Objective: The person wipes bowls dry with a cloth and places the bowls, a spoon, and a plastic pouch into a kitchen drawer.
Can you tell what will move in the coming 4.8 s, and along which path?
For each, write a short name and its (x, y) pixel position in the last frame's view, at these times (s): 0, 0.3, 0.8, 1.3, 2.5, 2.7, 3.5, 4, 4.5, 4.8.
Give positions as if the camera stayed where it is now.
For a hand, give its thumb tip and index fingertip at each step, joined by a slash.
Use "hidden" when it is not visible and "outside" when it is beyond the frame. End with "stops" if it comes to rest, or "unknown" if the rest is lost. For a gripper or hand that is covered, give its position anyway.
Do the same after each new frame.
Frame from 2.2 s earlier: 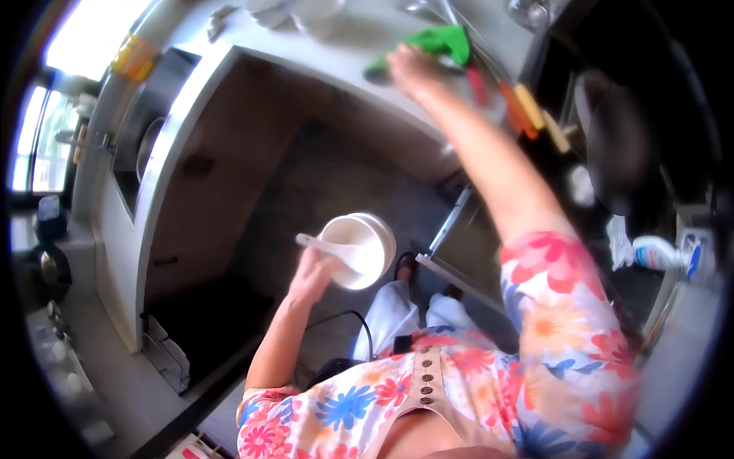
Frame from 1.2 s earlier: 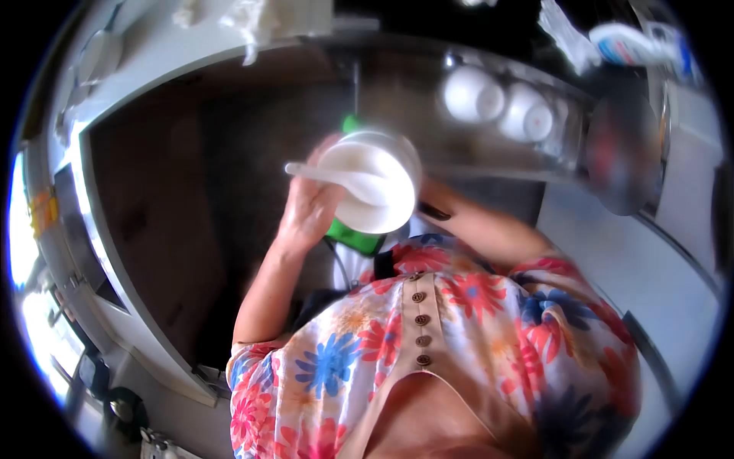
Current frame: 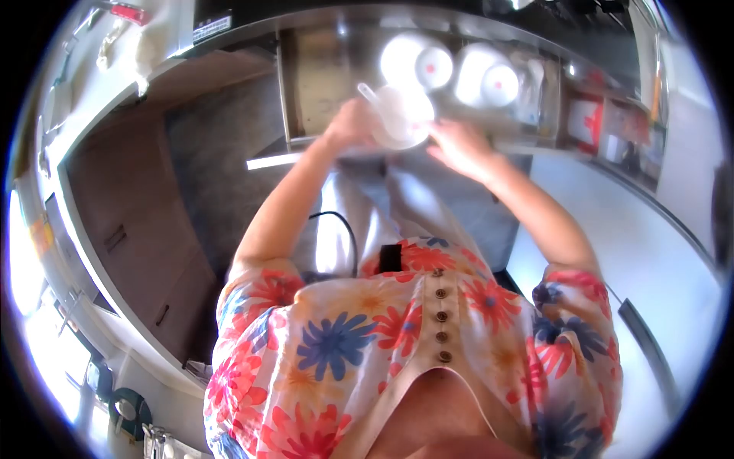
green and black cloth: (432, 148) (415, 138) (390, 125) (376, 120) (366, 107) (364, 105) (373, 94) (372, 107) (378, 127) (386, 139)
stack of white bowls: (400, 115) (364, 92) (357, 86) (348, 79) (332, 53) (327, 50) (328, 53) (320, 54) stops
white soup spoon: (378, 103) (345, 86) (338, 82) (334, 70) (367, 44) (369, 44) (331, 63) stops
left hand: (373, 125)/(376, 113) (350, 102)/(354, 94) (340, 99)/(343, 91) (335, 90)/(333, 88) (341, 69)/(311, 54) (331, 63)/(309, 62) (322, 65)/(327, 66) (326, 81)/(328, 81) (66, 140)/(71, 136) unknown
right hand: (431, 148)/(421, 126) (394, 114)/(391, 103) (369, 90)/(390, 75) (363, 87)/(378, 69) (346, 86)/(345, 68) (342, 81)/(341, 63) (360, 60)/(368, 47) (358, 78)/(357, 61) (374, 101)/(378, 88) (385, 117)/(391, 100)

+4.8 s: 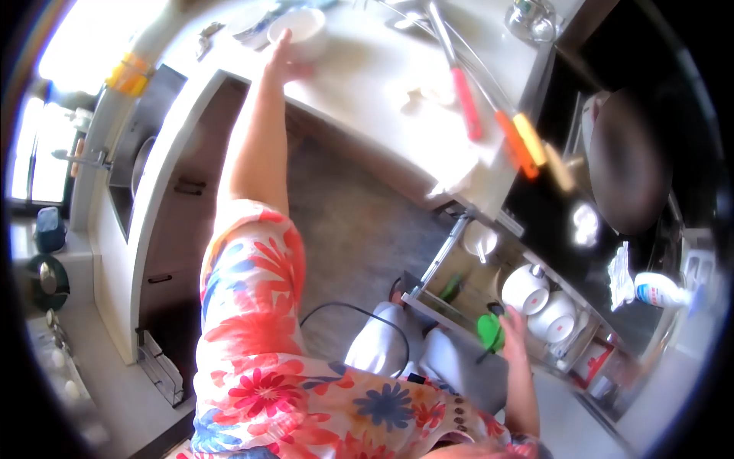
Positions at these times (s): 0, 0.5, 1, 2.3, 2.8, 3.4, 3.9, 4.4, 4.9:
green and black cloth: (490, 330) (475, 294) (437, 274) (489, 399) (492, 398) (501, 381) (446, 327) (442, 311) (388, 295)
stack of white bowls with blue pattern: (298, 34) (307, 104) (428, 310) (496, 249) (496, 247) (513, 269) stops
stack of white bowls with blue pattern: (250, 28) (250, 28) (250, 28) (250, 28) (250, 28) (250, 28) (250, 28) (262, 42) (370, 316)
left hand: (294, 28)/(284, 45) (300, 121)/(321, 118) (416, 310)/(429, 296) (487, 256)/(485, 250) (490, 255)/(486, 250) (411, 200)/(415, 194) (243, 20)/(242, 43) (253, 56)/(265, 55) (364, 316)/(387, 303)
right hand: (501, 317)/(507, 306) (497, 288)/(502, 265) (459, 277)/(440, 269) (509, 394)/(500, 389) (511, 391)/(502, 386) (524, 370)/(513, 365) (472, 312)/(459, 309) (475, 296)/(460, 290) (403, 321)/(406, 293)

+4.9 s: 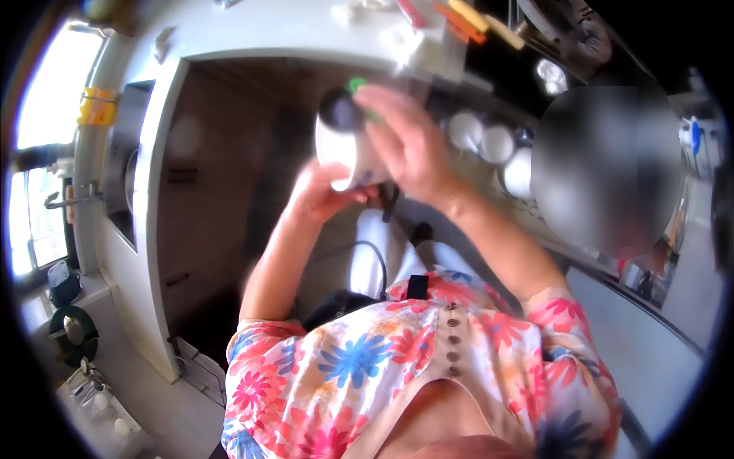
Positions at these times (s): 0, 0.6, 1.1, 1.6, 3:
green and black cloth: (350, 103) (403, 203) (494, 242) (544, 262) (534, 246)
stack of white bowls with blue pattern: (350, 147) (371, 163) (447, 167) (457, 174) (443, 158)
left hand: (350, 163)/(369, 154) (363, 172)/(367, 162) (425, 169)/(427, 162) (441, 177)/(440, 174) (439, 163)/(432, 164)
right hand: (372, 124)/(365, 98) (411, 153)/(390, 158) (511, 230)/(499, 223) (560, 250)/(551, 246) (550, 235)/(540, 230)

